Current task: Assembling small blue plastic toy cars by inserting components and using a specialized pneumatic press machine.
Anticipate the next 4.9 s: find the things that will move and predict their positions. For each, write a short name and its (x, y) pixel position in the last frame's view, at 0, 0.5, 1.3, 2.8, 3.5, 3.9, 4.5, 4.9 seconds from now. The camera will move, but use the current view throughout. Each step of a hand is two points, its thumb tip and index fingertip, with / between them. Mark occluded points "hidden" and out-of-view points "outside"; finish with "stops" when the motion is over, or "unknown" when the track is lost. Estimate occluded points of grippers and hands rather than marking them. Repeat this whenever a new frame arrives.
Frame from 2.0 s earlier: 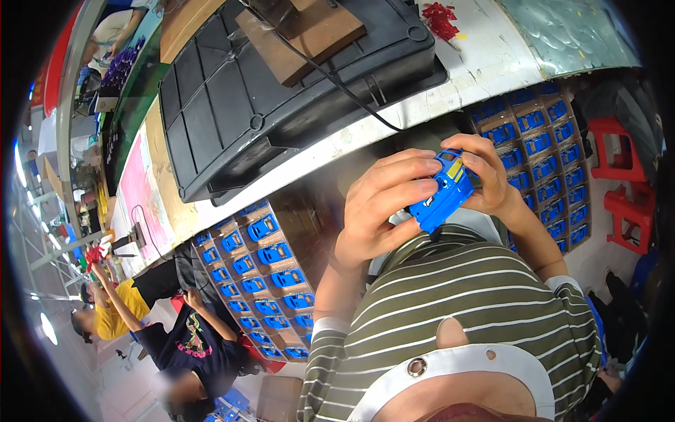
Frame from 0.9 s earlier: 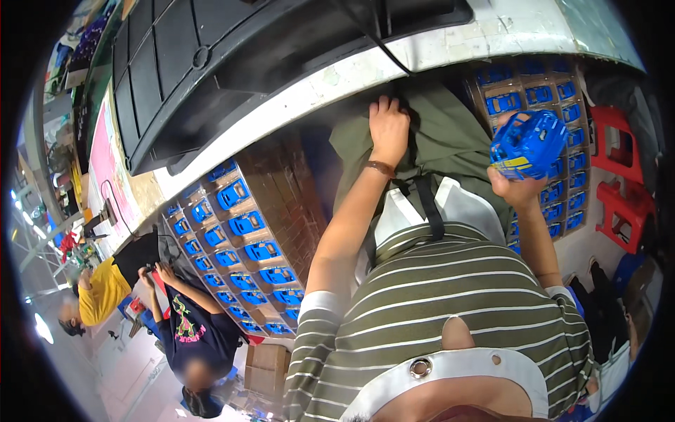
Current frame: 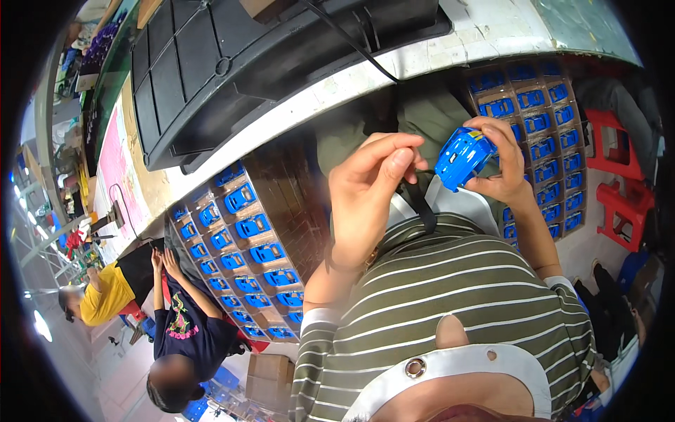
blue toy car body shell: (464, 158) (453, 171) (469, 185) (439, 159) (434, 159) (464, 140) (529, 83) outside
left hand: (405, 155)/(417, 143) (438, 160)/(445, 138) (443, 160)/(438, 148) (441, 225)/(421, 150) (437, 179)/(434, 117) (445, 135)/(455, 107) (406, 65)/(412, 79) (456, 59)/(467, 84)
right hand: (463, 185)/(473, 126) (457, 188)/(458, 138) (449, 194)/(457, 139) (431, 176)/(451, 113) (434, 187)/(444, 119) (466, 170)/(462, 107) (525, 118)/(536, 54) (534, 9)/outside

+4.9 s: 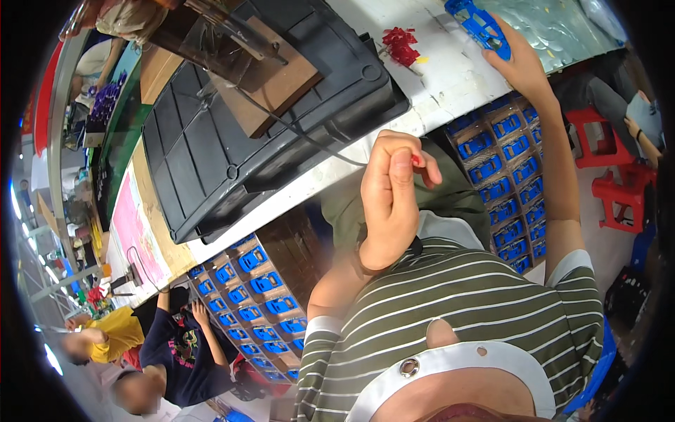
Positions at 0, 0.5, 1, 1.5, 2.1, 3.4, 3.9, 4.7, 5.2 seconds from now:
blue toy car body shell: (478, 25) (507, 61) (507, 61) (507, 61) (507, 61) (483, 26) (546, 68) (557, 212) (547, 228)
small red plastic taillight: (416, 159) (433, 170) (448, 180) (448, 179) (469, 149) (540, 118) (588, 121) (539, 198) hidden
left hand: (404, 152)/(418, 164) (449, 169)/(446, 157) (442, 180)/(442, 164) (441, 176)/(445, 167) (441, 111)/(442, 110) (456, 12)/(427, 4) (506, 51)/(506, 35) (502, 177)/(497, 174) (487, 185)/(476, 189)
right hand: (488, 49)/(491, 19) (453, 157)/(449, 187) (454, 178)/(457, 183) (455, 177)/(457, 185) (473, 150)/(470, 157) (546, 121)/(546, 113) (589, 126)/(595, 120) (549, 207)/(560, 195) (525, 215)/(542, 199)

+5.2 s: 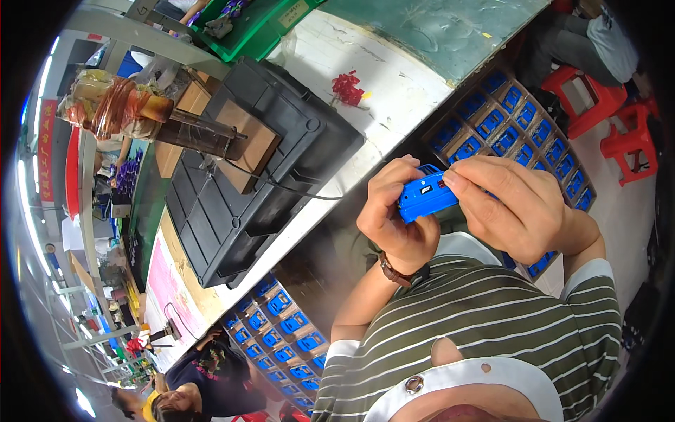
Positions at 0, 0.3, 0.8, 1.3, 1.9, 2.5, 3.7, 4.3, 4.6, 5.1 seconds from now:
blue toy car body shell: (428, 194) (419, 203) (364, 233) (350, 243) (355, 233) (305, 212) (215, 136) (217, 135) (225, 136) (229, 139)
left hand: (423, 182)/(399, 188) (433, 197)/(427, 184) (390, 212)/(370, 210) (396, 233)/(373, 243) (380, 231)/(367, 220) (286, 201)/(287, 182) (245, 164)/(274, 161) (236, 171)/(266, 150) (241, 176)/(272, 161) (236, 179)/(267, 171)
right hand: (465, 197)/(466, 174) (444, 220)/(447, 174) (410, 222)/(398, 200) (396, 243)/(379, 232) (396, 240)/(396, 216) (379, 244)/(373, 191) (285, 165)/(245, 92) (290, 175)/(239, 90) (286, 184)/(236, 91) (282, 179)/(251, 113)

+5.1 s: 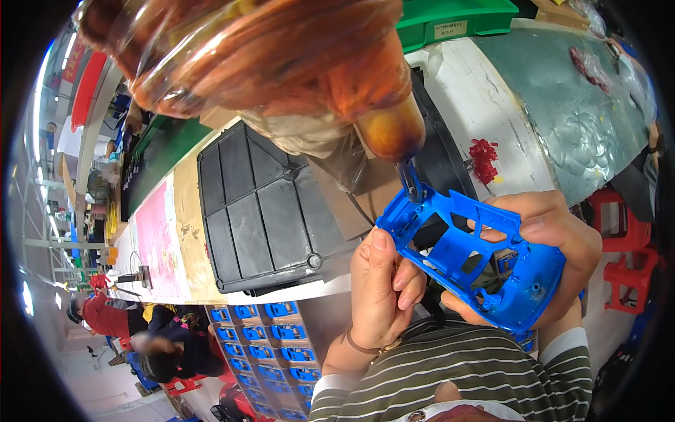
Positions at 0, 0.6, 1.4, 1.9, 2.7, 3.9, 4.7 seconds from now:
blue toy car body shell: (470, 256) (468, 260) (465, 260) (464, 259) (465, 260) (502, 268) (429, 337)
left hand: (362, 231)/(408, 242) (358, 231)/(403, 244) (364, 229)/(395, 254) (363, 228)/(398, 240) (361, 229)/(391, 244) (457, 270)/(449, 228) (389, 383)/(376, 366)
right hand: (458, 294)/(507, 235) (456, 299)/(515, 248) (458, 301)/(486, 262) (467, 292)/(487, 260) (471, 292)/(490, 269) (500, 326)/(547, 256) (448, 316)/(437, 275)

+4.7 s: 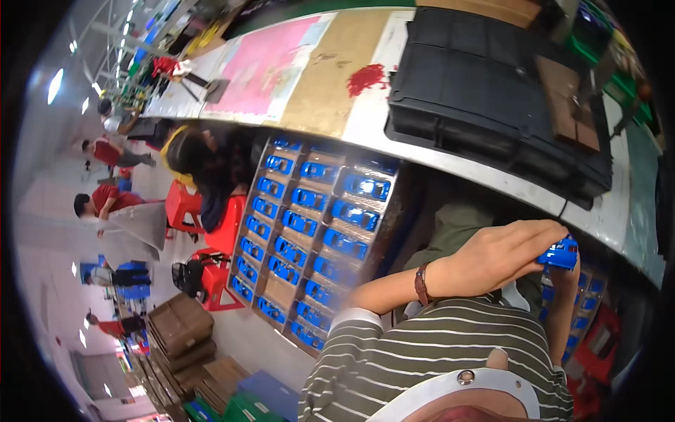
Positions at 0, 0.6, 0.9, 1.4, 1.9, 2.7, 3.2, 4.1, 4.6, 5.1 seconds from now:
blue toy car body shell: (558, 253) (499, 223) (500, 223) (502, 221) (521, 235) (527, 231) (522, 234) (520, 235) (523, 234) (528, 239)
small red plastic taillight: hidden (487, 239) (487, 238) (502, 230) (529, 240) (536, 236) (531, 243) (522, 243) (527, 238) (530, 244)
small red plastic taillight: hidden hidden hidden hidden hidden (353, 86) (451, 140) (507, 231) (512, 224) (520, 227)
left hand: (538, 272)/(560, 231) (481, 244)/(490, 216) (482, 233)/(489, 217) (476, 206)/(490, 198) (342, 97)/(338, 95) (343, 88)/(347, 80) (441, 143)/(443, 132) (499, 227)/(498, 219) (506, 223)/(504, 219) (515, 226)/(512, 222)
right hand: (562, 251)/(549, 225) (520, 237)/(503, 196) (521, 236)/(503, 195) (526, 233)/(502, 200) (545, 245)/(519, 211) (557, 242)/(520, 210) (526, 237)/(517, 208) (538, 246)/(521, 206) (540, 247)/(526, 207) (545, 251)/(533, 213)

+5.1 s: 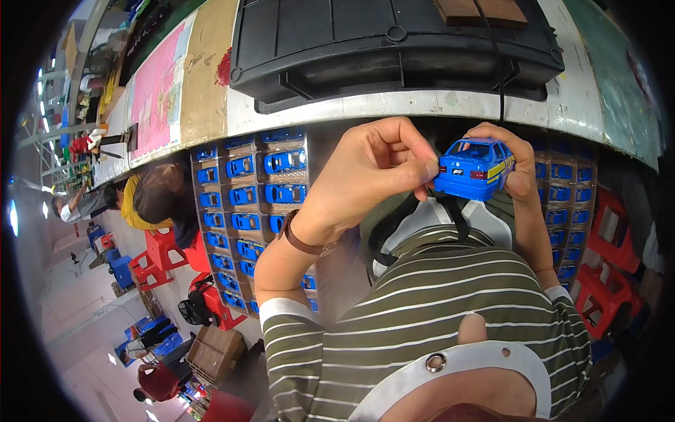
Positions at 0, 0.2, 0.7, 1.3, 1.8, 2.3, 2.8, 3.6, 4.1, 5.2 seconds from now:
blue toy car body shell: (474, 168) (477, 170) (494, 166) (559, 143) (590, 82) (579, 58) stops
small red plastic taillight: (479, 174) (487, 175) (511, 155) hidden hidden hidden hidden hidden hidden hidden
small red plastic taillight: (442, 169) (451, 171) (473, 168) hidden hidden hidden hidden hidden hidden hidden
left hand: (432, 169)/(427, 165) (444, 176)/(441, 161) (475, 185)/(472, 158) (514, 94)/(511, 76) (529, 32)/(543, 46) (505, 8)/(526, 33) (498, 5)/(524, 27) outside/(524, 22) (501, 1)/(524, 27) outside/(518, 21)
right hand: (503, 177)/(470, 135) (506, 182)/(472, 138) (523, 177)/(468, 141) (572, 253)/(582, 105) (573, 108)/(615, 52) (563, 81)/(597, 20) (565, 74)/(595, 12) (572, 73)/(590, 20) (585, 52)/(592, 24) (574, 75)/(587, 22)

